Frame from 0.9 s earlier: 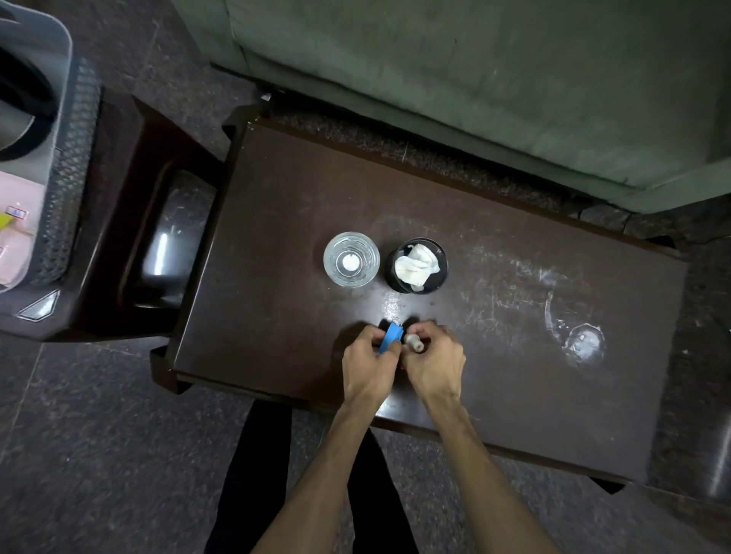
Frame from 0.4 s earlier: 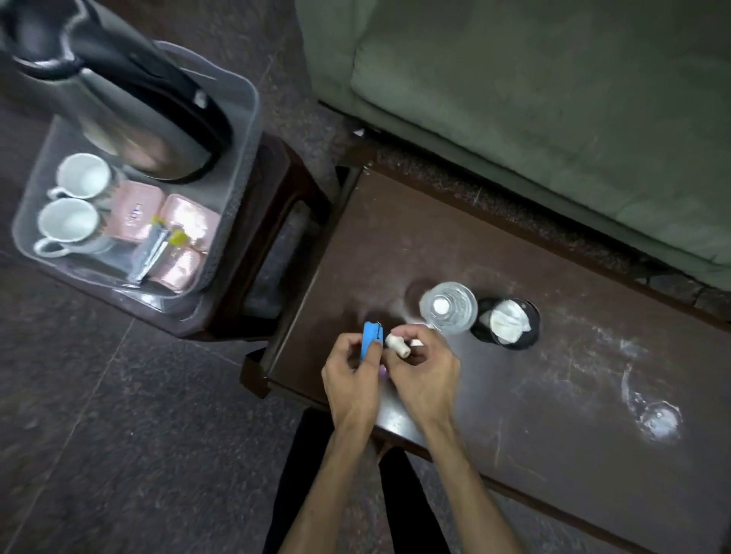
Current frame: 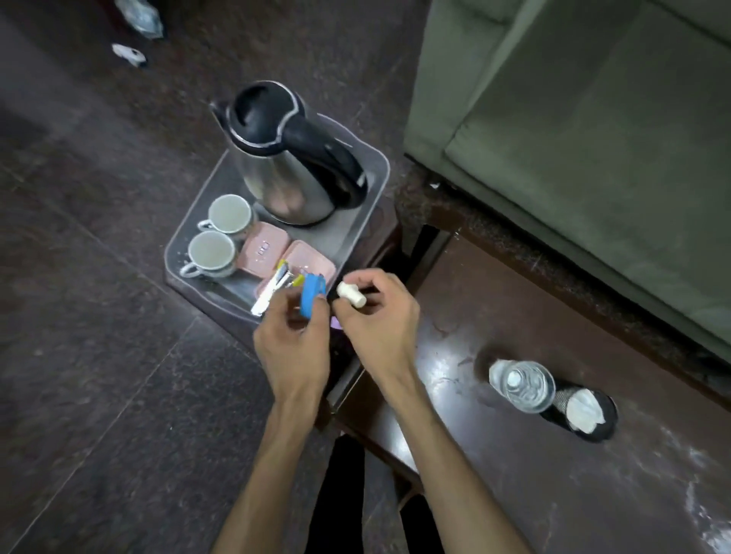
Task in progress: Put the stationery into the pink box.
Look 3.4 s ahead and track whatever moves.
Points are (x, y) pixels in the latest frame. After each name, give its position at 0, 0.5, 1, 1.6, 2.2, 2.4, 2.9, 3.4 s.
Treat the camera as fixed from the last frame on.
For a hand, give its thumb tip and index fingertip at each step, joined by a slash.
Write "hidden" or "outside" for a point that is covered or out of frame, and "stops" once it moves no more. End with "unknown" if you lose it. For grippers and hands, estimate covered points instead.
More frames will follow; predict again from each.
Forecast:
small blue stapler: (312, 294) (261, 261) stops
small white glue bottle: (351, 295) (301, 284) (315, 264) (302, 268) stops
small purple bottle: (336, 323) (307, 316) (280, 309) stops
left hand: (317, 296)/(315, 295) (254, 262)/(257, 264) (253, 279)/(249, 260) (335, 309)/(340, 301) (529, 415)/(530, 350) (538, 410)/(535, 357) (555, 395)/(543, 343) (558, 399)/(549, 343)
right hand: (340, 303)/(344, 284) (285, 284)/(294, 272) (302, 263)/(309, 253) (394, 312)/(388, 305) (554, 425)/(602, 379) (560, 426)/(596, 382) (565, 419)/(612, 378) (580, 410)/(628, 385)

